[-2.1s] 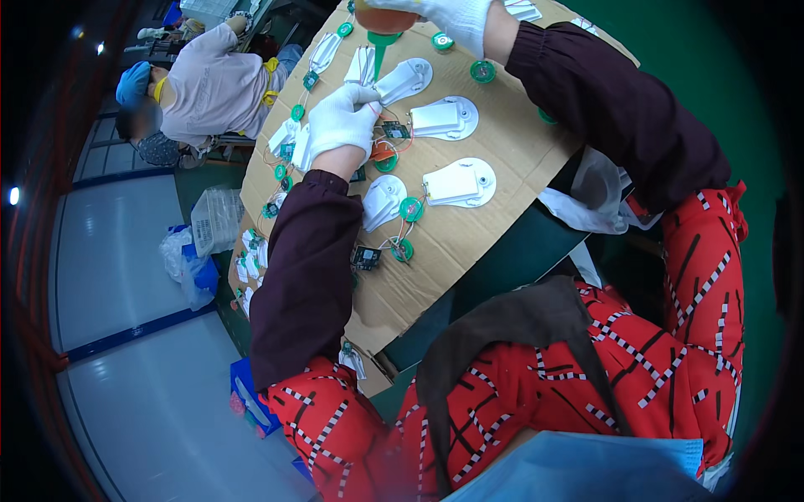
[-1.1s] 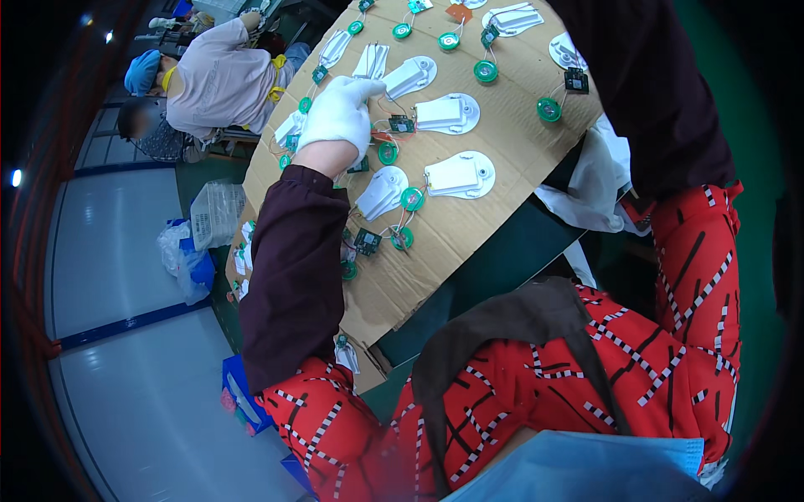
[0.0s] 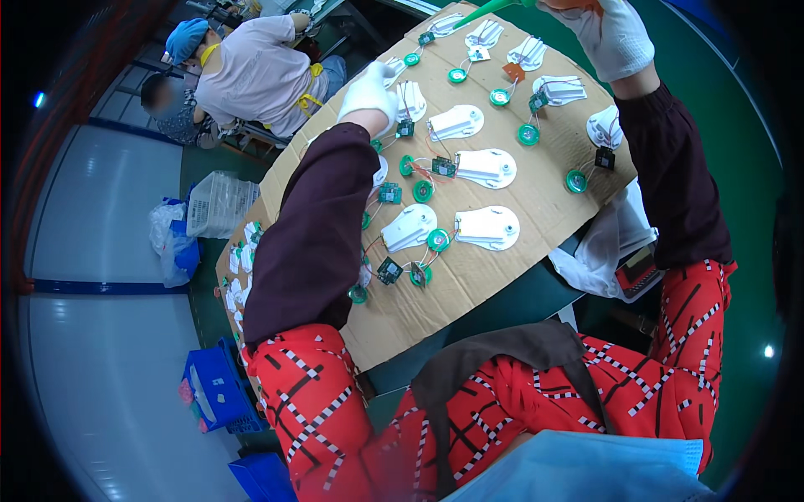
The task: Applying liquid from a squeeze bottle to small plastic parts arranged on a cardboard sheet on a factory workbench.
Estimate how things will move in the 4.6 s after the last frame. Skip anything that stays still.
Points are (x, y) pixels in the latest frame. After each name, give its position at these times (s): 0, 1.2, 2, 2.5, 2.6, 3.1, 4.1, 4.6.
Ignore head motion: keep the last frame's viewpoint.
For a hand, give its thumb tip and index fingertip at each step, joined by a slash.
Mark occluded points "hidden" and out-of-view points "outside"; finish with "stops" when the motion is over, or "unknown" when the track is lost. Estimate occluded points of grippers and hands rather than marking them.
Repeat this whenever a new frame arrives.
amber squeeze bottle with green nozzle: (559, 4) (437, 17) (411, 50) (412, 63) (420, 62) (433, 56) hidden hidden
white plastic part with wired speaker: (410, 100) (411, 102) (427, 101) stops
left hand: (401, 95)/(379, 81) (400, 111)/(394, 107) (404, 117)/(403, 116) (398, 121)/(398, 121) (404, 118)/(404, 117) (406, 115)/(406, 114) (402, 116)/(391, 113) (386, 82)/(392, 72)
right hand: outside outside (394, 39)/(409, 6) (398, 56)/(406, 17) (408, 48)/(417, 11) (420, 37)/(424, 4) unknown

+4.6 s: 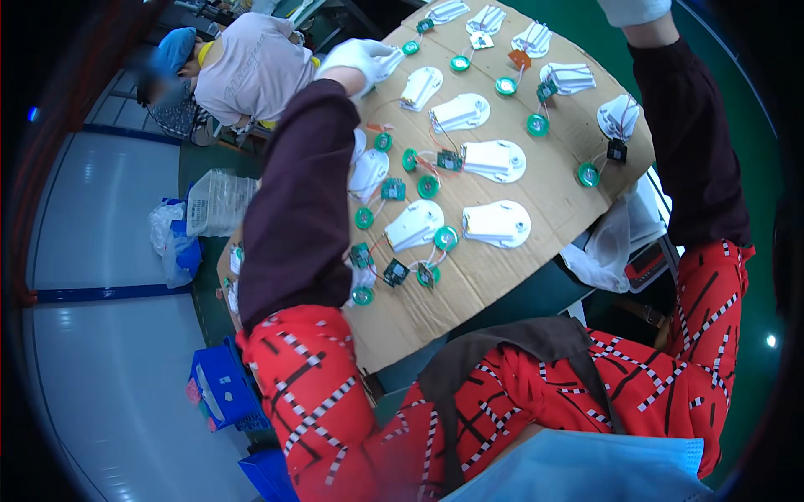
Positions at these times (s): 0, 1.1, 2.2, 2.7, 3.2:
amber squeeze bottle with green nozzle: hidden outside (343, 28) stops
white plastic part with wired speaker: (384, 64) (384, 83) stops
left hand: (381, 65)/(387, 55) (361, 89)/(358, 93) (353, 86)/(355, 88) (353, 89)/(355, 87) (351, 93)/(351, 90)

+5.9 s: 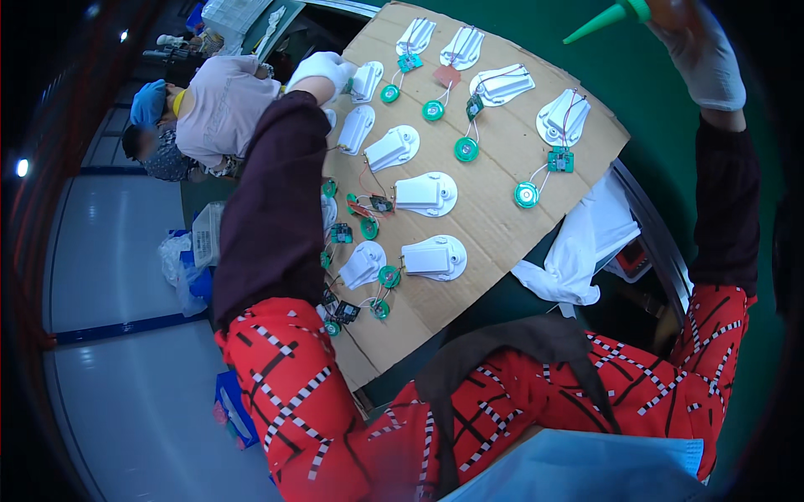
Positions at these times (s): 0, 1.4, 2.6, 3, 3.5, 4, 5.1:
amber squeeze bottle with green nozzle: hidden (366, 20) (381, 29) (375, 34) (388, 35) (378, 36) (547, 22)
white plastic part with wired speaker: (366, 82) (398, 66) stops
left hand: (351, 70)/(345, 73) (384, 85)/(372, 81) (385, 88)/(374, 80) (389, 87)/(372, 79) (388, 89)/(374, 78) (392, 90)/(375, 80) (360, 75)/(356, 50)

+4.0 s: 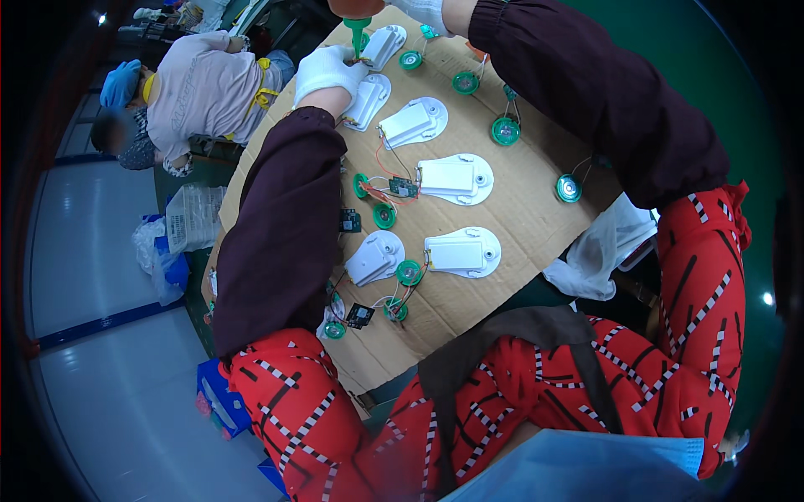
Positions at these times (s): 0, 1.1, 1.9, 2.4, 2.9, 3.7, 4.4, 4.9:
amber squeeze bottle with green nozzle: (357, 6) (549, 2) (551, 3) (553, 4) outside outside (424, 4) (405, 12)
white plastic part with wired speaker: (419, 6) (419, 6) (439, 23) (433, 35) (432, 32) (446, 34) (442, 37) (431, 40)
left hand: (367, 67)/(349, 56) (334, 51)/(331, 24) (408, 25)/(394, 35) (396, 32)/(412, 16) (390, 22)/(381, 24) (392, 27)/(390, 28) (399, 48)/(383, 34) (394, 54)/(378, 37)

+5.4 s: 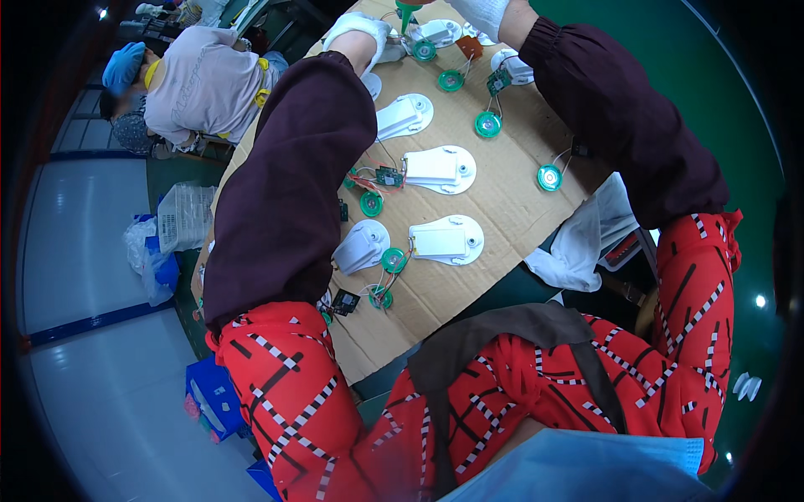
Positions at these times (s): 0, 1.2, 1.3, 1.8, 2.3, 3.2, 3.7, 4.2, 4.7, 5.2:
amber squeeze bottle with green nozzle: (410, 5) (570, 1) (639, 29) (697, 144) (687, 141) (666, 136) (664, 136) (635, 133) (620, 124) (583, 112)
white plastic part with wired speaker: (575, 103) (575, 103) (575, 103) (580, 93) (544, 117) (531, 134) (531, 140) (521, 141) (528, 149) (538, 140)
left hand: (396, 46)/(378, 34) (387, 32)/(374, 19) (381, 25)/(368, 7) (565, 103)/(547, 90) (518, 90)/(517, 88) (475, 120)/(504, 115) (487, 144)/(483, 137) (467, 135)/(464, 127) (484, 146)/(476, 140) (472, 146)/(469, 139)
right hand: outside outside outside (714, 160)/(698, 127) unknown

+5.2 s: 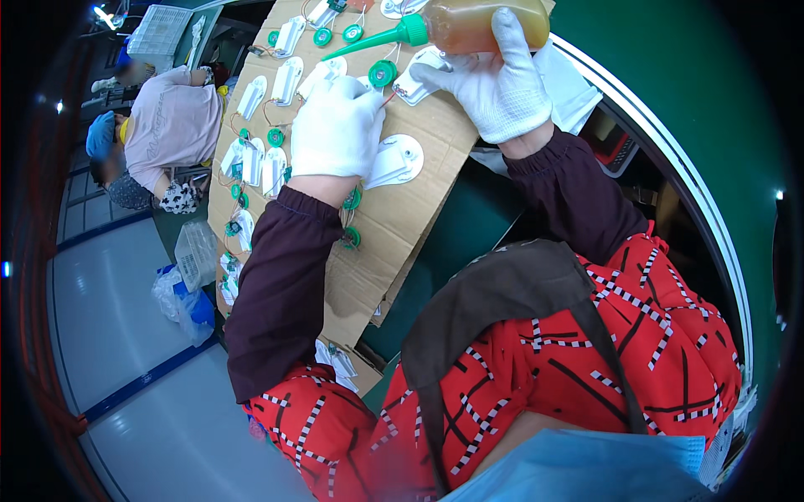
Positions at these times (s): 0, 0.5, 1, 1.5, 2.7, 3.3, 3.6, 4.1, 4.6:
amber squeeze bottle with green nozzle: (484, 24) (525, 18) (493, 19) (486, 29) outside outside outside outside outside
white plastic part with wired speaker: (423, 75) (423, 69) (417, 72) (415, 75) (411, 62) (404, 61) (400, 62) (390, 62) (390, 62)
left hand: (383, 107)/(380, 100) (375, 101)/(371, 99) (372, 106)/(368, 102) (391, 100)/(374, 101) (380, 103)/(367, 100) (380, 98)/(365, 99) (377, 101)/(362, 101) (367, 104)/(354, 78) outside
right hand: (499, 15)/(466, 5) (510, 26)/outside (459, 35)/outside (451, 72)/outside outside outside outside unknown

